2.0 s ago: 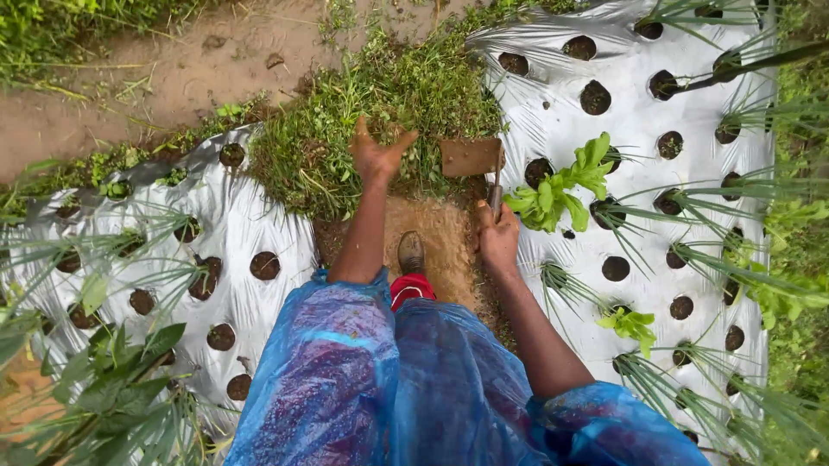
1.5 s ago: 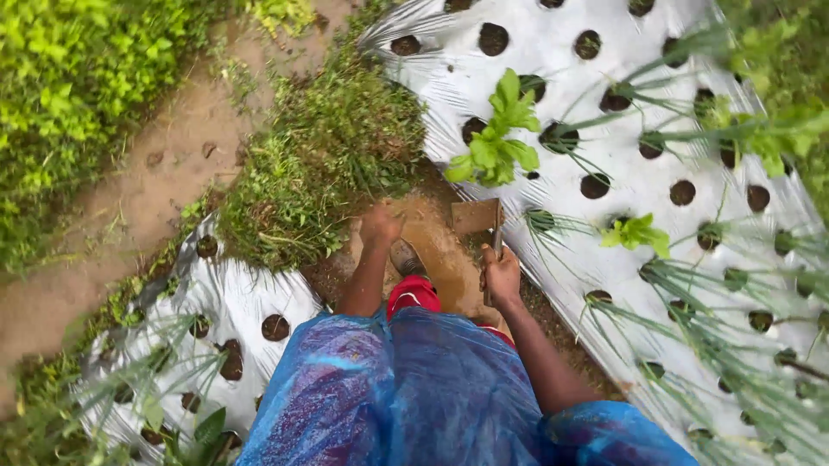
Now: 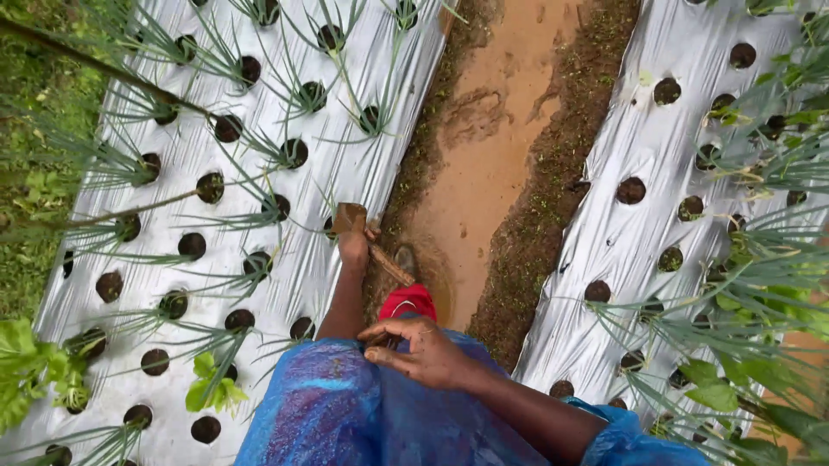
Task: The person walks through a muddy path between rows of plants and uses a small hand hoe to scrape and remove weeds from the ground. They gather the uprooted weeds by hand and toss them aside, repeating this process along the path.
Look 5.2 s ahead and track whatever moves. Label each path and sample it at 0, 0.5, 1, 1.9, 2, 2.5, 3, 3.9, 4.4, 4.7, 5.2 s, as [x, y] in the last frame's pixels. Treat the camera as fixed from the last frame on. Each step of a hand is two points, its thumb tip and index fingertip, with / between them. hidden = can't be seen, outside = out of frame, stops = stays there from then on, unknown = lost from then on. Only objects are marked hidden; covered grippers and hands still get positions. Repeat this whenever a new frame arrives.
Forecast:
small hand hoe with wooden handle: [363, 237] [383, 140] [459, 61] outside outside outside outside outside outside outside outside
left hand: [361, 214]/[372, 237] [385, 116]/[394, 137] [445, 48]/[452, 52] outside outside outside outside outside outside outside outside
right hand: [367, 356]/[358, 344] [443, 222]/[437, 225] [605, 101]/[575, 101] outside outside outside outside outside outside outside outside

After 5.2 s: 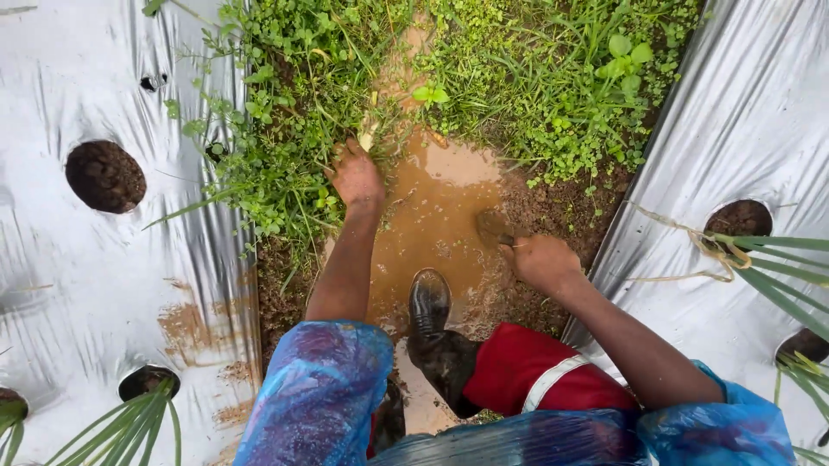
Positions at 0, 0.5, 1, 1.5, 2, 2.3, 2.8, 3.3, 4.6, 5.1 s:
small hand hoe with wooden handle: [499, 233] [494, 226] [506, 175] [463, 190] [455, 191] [447, 173] [405, 158] [414, 152] [408, 205] [396, 201]
pale yellow wilted leaf: [367, 135] [444, 144] [422, 221] [384, 262] [382, 221] [382, 221] [382, 221] [382, 221] [382, 221] hidden
left hand: [376, 164]/[350, 145] [425, 160]/[423, 125] [396, 209]/[407, 204] [367, 261]/[380, 244] [379, 246]/[390, 217] [385, 239]/[395, 209] [379, 236]/[395, 202] stops
right hand: [500, 250]/[523, 262] [497, 242]/[520, 247] [526, 178]/[534, 204] [464, 206]/[449, 218] [450, 203]/[438, 213] [443, 189]/[433, 203] [424, 175]/[414, 190] [412, 176]/[406, 191] [406, 213]/[406, 230] [393, 215]/[394, 231]

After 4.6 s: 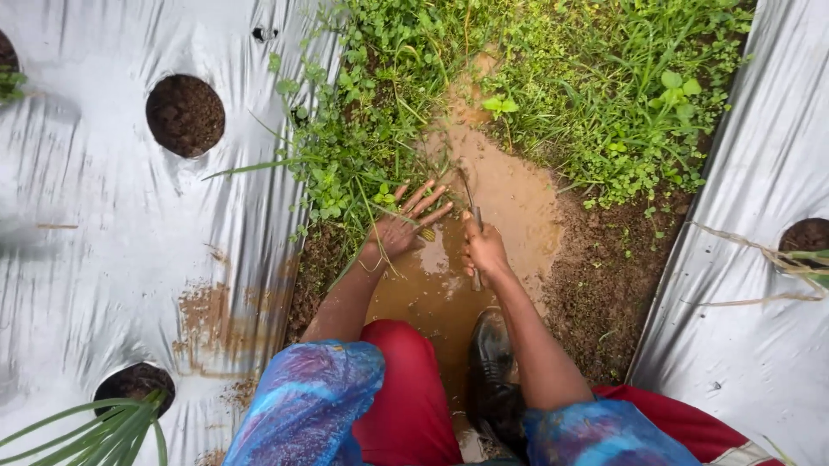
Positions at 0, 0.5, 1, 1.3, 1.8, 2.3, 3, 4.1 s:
small hand hoe with wooden handle: [471, 205] [460, 201] [463, 200] [446, 199] [448, 211] [447, 215] [456, 236] [441, 246]
muddy clump of uprooted weeds: hidden hidden [428, 176] [415, 183] [419, 189] [423, 198] [417, 213] [421, 236]
left hand: [427, 245]/[455, 203] [424, 244]/[454, 208] [418, 242]/[443, 213] [425, 242]/[445, 214] [435, 256]/[445, 223] [426, 255]/[439, 232] [422, 252]/[450, 229] [388, 230]/[411, 218]
right hand: [469, 213]/[466, 232] [454, 215]/[452, 233] [458, 210]/[456, 232] [441, 209]/[446, 232] [445, 220]/[450, 244] [442, 230]/[447, 252] [442, 256]/[435, 264] [431, 261]/[423, 275]

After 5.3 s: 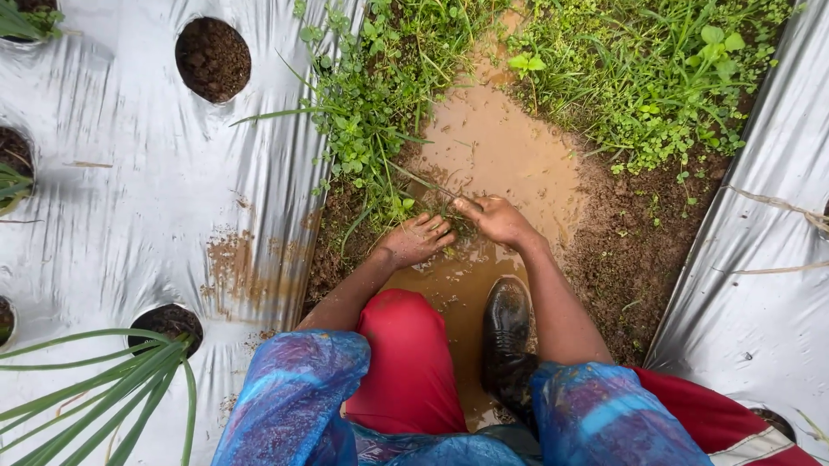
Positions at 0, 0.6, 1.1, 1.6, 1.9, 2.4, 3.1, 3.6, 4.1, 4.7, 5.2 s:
small hand hoe with wooden handle: [434, 189] [443, 198] [451, 191] [476, 215] [499, 189] [515, 221] [563, 221] stops
pale yellow wilted leaf: hidden [456, 256] [456, 256] [456, 256] [456, 256] [456, 256] [426, 112] [457, 206] [474, 258] [411, 206] [414, 202]
muddy clump of uprooted weeds: [438, 212] [447, 217] [456, 212] [455, 209] [460, 215] [453, 232] [432, 235] [415, 237] [426, 187] [510, 156] [501, 160]
left hand: [443, 242]/[450, 235] [443, 258]/[456, 245] [449, 249]/[461, 241] [450, 248]/[466, 242] [447, 245]/[466, 239] [437, 244]/[455, 250] [461, 138]/[438, 110] [465, 262]/[463, 267] [455, 257]/[467, 245] [426, 211]/[417, 217] [433, 215]/[417, 218]
right hand: [458, 196]/[472, 223] [472, 214]/[489, 239] [472, 202]/[482, 229] [486, 229]/[476, 256] [507, 216]/[486, 237] [518, 249]/[494, 260] [535, 208]/[561, 198] [409, 208]/[429, 203] [444, 176]/[444, 170] [504, 163]/[513, 168] [509, 179]/[513, 188]

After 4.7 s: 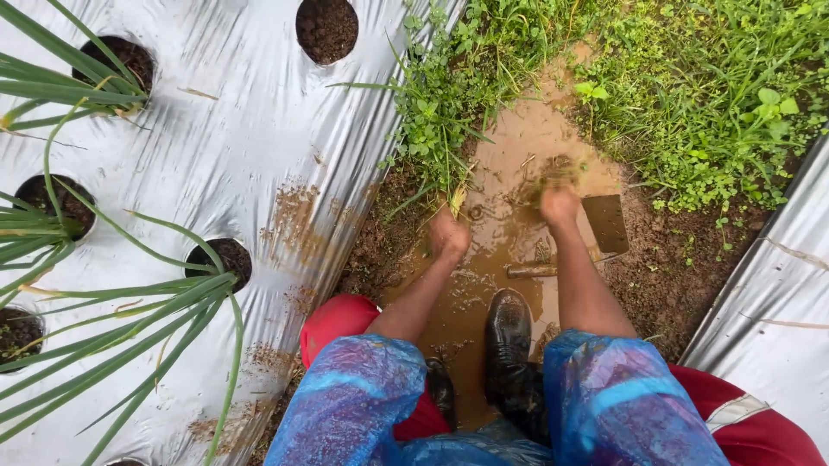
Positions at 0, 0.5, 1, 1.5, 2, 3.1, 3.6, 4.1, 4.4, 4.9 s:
pale yellow wilted leaf: [456, 201] [455, 200] [458, 203] [457, 198] [458, 203] [464, 203] [459, 201] [457, 204] [472, 219] [486, 228]
muddy clump of uprooted weeds: [552, 176] [542, 180] [524, 186] [546, 184] [531, 183] [556, 186] [537, 184] [480, 213] [459, 208] [464, 214]
left hand: [466, 210]/[454, 216] [469, 218]/[451, 219] [468, 216]/[454, 219] [470, 212]/[456, 215] [472, 217]/[455, 215] [470, 211]/[458, 214] [468, 212]/[456, 215] [484, 211]/[449, 213] [473, 234]/[455, 203] [473, 251]/[472, 209]
right hand: [545, 183]/[552, 189] [546, 198]/[547, 209] [520, 201]/[530, 170] [531, 183]/[536, 183] [553, 183]/[558, 181] [549, 185]/[556, 187] [526, 194]/[529, 189] [486, 224]/[483, 205] [465, 178]/[476, 150] [498, 170]/[499, 170]

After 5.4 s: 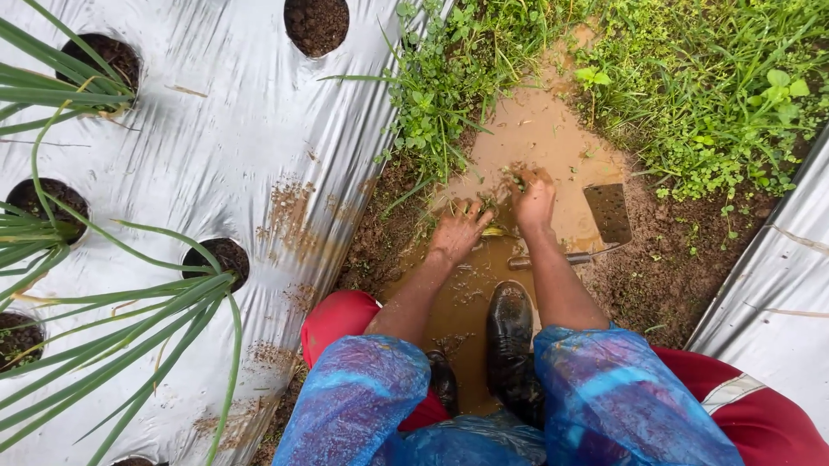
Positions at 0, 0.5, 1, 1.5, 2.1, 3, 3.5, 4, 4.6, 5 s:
muddy clump of uprooted weeds: [484, 207] [483, 212] [484, 213] [482, 220] [476, 207] [456, 213] stops
left hand: [473, 228]/[485, 214] [472, 228]/[490, 207] [471, 221]/[490, 194] [465, 230]/[478, 186] [461, 234]/[474, 184] [469, 235]/[487, 193] [480, 229]/[483, 219] [472, 229]/[478, 212] stops
right hand: [509, 184]/[513, 172] [495, 197]/[499, 194] [486, 199]/[496, 203] [487, 184]/[491, 196] [503, 208]/[495, 221] [509, 192]/[535, 160] [460, 181]/[467, 155] [464, 127]/[467, 141] [449, 125]/[452, 111] [455, 134]/[462, 123]

